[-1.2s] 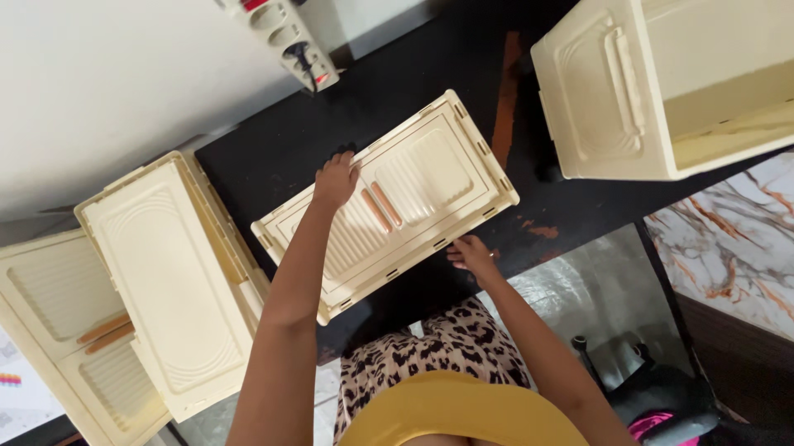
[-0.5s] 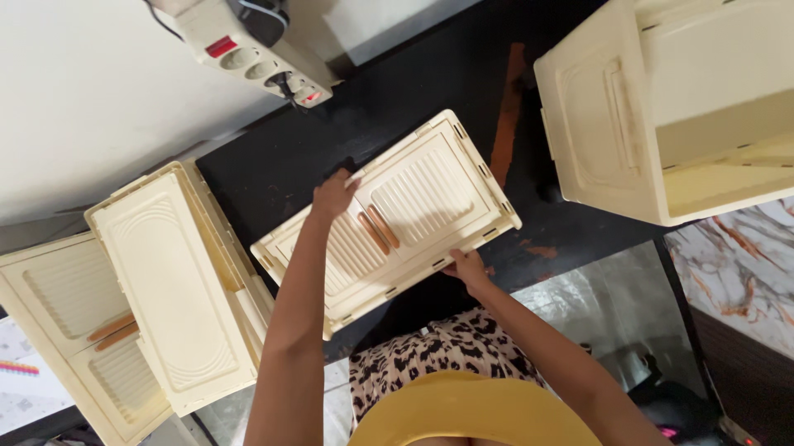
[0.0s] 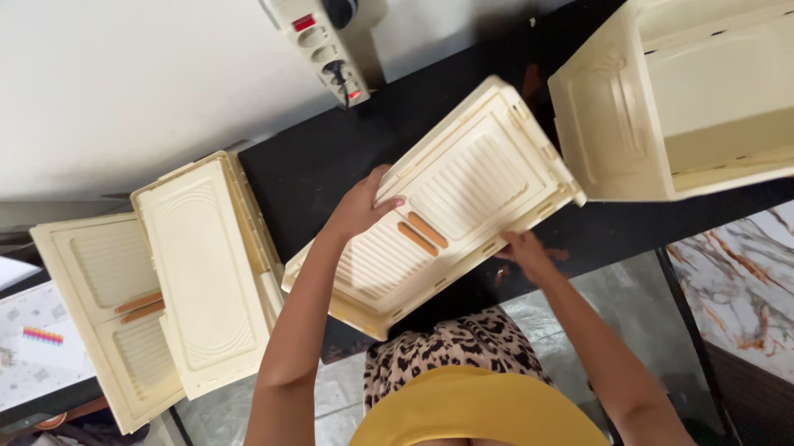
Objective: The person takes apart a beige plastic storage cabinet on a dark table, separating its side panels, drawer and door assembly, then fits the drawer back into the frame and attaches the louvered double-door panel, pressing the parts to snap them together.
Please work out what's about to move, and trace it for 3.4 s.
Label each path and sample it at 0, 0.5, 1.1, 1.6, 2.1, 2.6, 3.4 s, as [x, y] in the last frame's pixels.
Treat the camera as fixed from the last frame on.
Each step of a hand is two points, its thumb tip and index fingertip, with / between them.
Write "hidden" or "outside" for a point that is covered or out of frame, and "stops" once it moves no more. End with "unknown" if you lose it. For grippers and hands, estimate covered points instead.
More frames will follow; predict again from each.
beige louvered double-door cabinet frame: [428, 217] [431, 206] [396, 191] [397, 179] [430, 197] [443, 198] [434, 206]
left hand: [402, 197]/[390, 170] [377, 226]/[359, 204] [322, 236]/[303, 222] [259, 256]/[220, 242] [314, 272]/[293, 255] [349, 277]/[335, 263] [352, 289]/[340, 275]
right hand: [499, 226]/[495, 232] [512, 189]/[504, 180] [456, 205]/[464, 185] [480, 176]/[480, 147] [474, 160]/[468, 130] [455, 158]/[450, 143] [441, 170]/[435, 145]

